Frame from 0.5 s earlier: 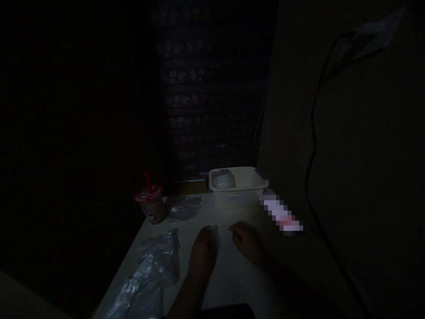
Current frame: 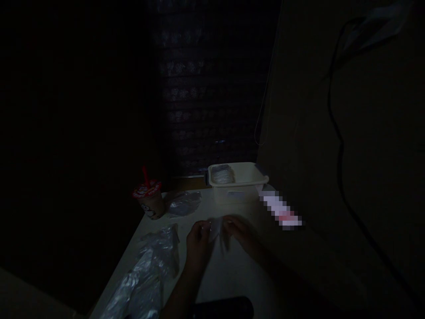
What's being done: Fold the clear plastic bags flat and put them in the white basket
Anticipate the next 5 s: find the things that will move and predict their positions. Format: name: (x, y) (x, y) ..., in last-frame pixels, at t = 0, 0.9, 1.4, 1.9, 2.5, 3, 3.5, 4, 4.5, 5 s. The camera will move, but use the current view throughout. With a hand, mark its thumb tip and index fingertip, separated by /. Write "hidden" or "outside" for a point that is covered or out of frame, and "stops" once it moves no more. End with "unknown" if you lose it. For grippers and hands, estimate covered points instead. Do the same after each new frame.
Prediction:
clear plastic bag: (216, 231) (230, 222) (233, 244) (233, 244) (240, 248) (239, 238) (244, 254) (230, 252) (218, 252) (233, 262)
left hand: (210, 225)/(210, 227) (211, 228)/(211, 229) (229, 246)/(234, 236) (232, 253)/(232, 229) (236, 259)/(240, 247) (223, 246)/(229, 240) (225, 246)/(230, 234) (204, 242)/(203, 228) (225, 271)/(226, 251) (218, 263)/(215, 241)
right hand: (224, 227)/(220, 221) (244, 217)/(240, 217) (239, 230)/(237, 224) (234, 250)/(228, 232) (258, 232)/(253, 227) (257, 225)/(256, 222) unknown

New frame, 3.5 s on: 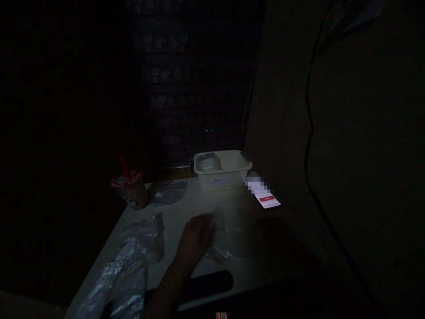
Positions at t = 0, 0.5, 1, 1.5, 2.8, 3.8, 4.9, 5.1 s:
clear plastic bag: (227, 235) (214, 234) (203, 235) (217, 243) (212, 249) (215, 254) (212, 250) (212, 249)
left hand: (209, 230)/(214, 218) (190, 227)/(189, 215) (210, 251)/(211, 234) (203, 245)/(200, 226) (218, 248)/(217, 232) (225, 251)/(219, 230) (209, 208)/(208, 207) (206, 211)/(204, 212)

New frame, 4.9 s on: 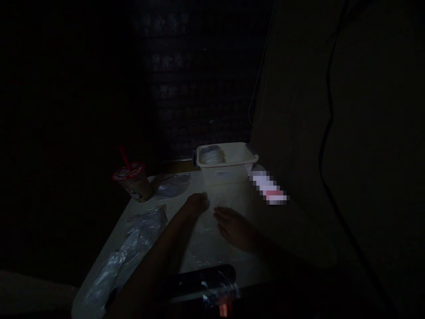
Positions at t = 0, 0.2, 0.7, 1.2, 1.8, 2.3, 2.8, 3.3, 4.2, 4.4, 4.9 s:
clear plastic bag: (214, 243) (214, 243) (214, 243) (216, 247) (207, 249) (218, 249) (222, 247) (221, 244) stops
left hand: (212, 201)/(210, 200) (208, 204)/(206, 205) (199, 200)/(195, 204) (207, 216)/(207, 204) (200, 307)/outside (202, 291)/(204, 301) (195, 303)/(201, 306) (194, 295)/(192, 281) (188, 295)/(189, 274) (196, 293)/(196, 288) (195, 301)/(201, 295)
right hand: (219, 226)/(212, 217) (219, 227)/(212, 217) (220, 227)/(212, 216) (222, 219)/(214, 212) (192, 221)/(189, 215) (195, 218)/(193, 216) (213, 222)/(215, 221) (217, 220)/(212, 217) (216, 218)/(210, 210) (216, 214)/(209, 207) (218, 214)/(211, 208)

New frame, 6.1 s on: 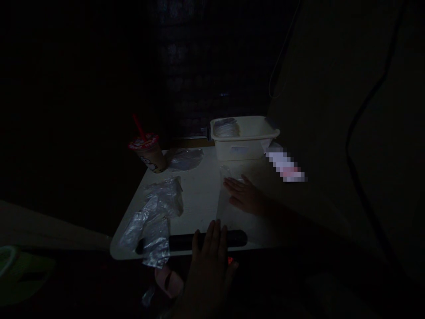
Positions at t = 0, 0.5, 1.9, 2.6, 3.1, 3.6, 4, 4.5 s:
clear plastic bag: (236, 210) (240, 204) (245, 204) (248, 207) (244, 206) (245, 207) (243, 207) (244, 212)
left hand: (236, 260)/(228, 229) (248, 256)/(252, 229) (248, 197)/(251, 187) (244, 193)/(246, 191) (235, 186)/(238, 183) (247, 204)/(247, 187) (232, 191)/(235, 176) (216, 230)/(226, 210)
right hand: (229, 200)/(223, 187) (272, 183)/(272, 184) (258, 176)/(252, 177) (264, 200)/(261, 191) (261, 194)/(255, 190) (257, 199)/(250, 191) (263, 225)/(255, 216) (264, 236)/(262, 238)

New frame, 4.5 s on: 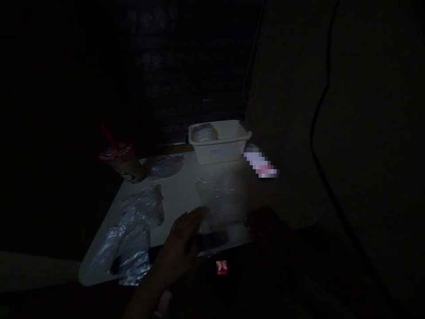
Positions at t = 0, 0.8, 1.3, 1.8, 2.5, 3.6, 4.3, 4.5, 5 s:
clear plastic bag: (224, 213) (223, 203) (220, 196) (223, 199) (213, 199) (222, 192) (216, 194) (212, 194) (213, 198)
left hand: (198, 235)/(207, 213) (203, 216)/(209, 212) (200, 205)/(203, 199) (208, 206)/(210, 192) (211, 206)/(207, 191) (224, 213)/(228, 213) (205, 189)/(204, 190) (200, 188)/(198, 191) (196, 194)/(199, 198)
right hand: (245, 234)/(244, 236) (247, 208)/(240, 208) (242, 200)/(239, 192) (242, 200)/(239, 192) (209, 205)/(207, 191) (240, 179)/(233, 175) (225, 185)/(223, 186) (224, 188)/(224, 191) (227, 187)/(227, 190)

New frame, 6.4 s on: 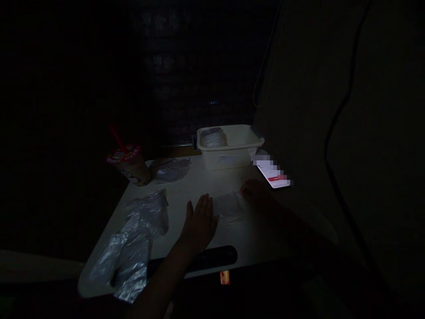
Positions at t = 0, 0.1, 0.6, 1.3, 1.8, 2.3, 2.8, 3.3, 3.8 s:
clear plastic bag: (225, 207) (225, 207) (225, 207) (222, 207) (225, 208) (218, 202) (218, 187) (222, 197) (222, 197)
right hand: (244, 193)/(242, 194) (244, 194)/(242, 192) (249, 189)/(244, 186) (226, 213)/(228, 196) (231, 194)/(229, 192) (223, 181)/(220, 173) (221, 189)/(226, 195) (229, 189)/(226, 191) (226, 195)/(220, 186)

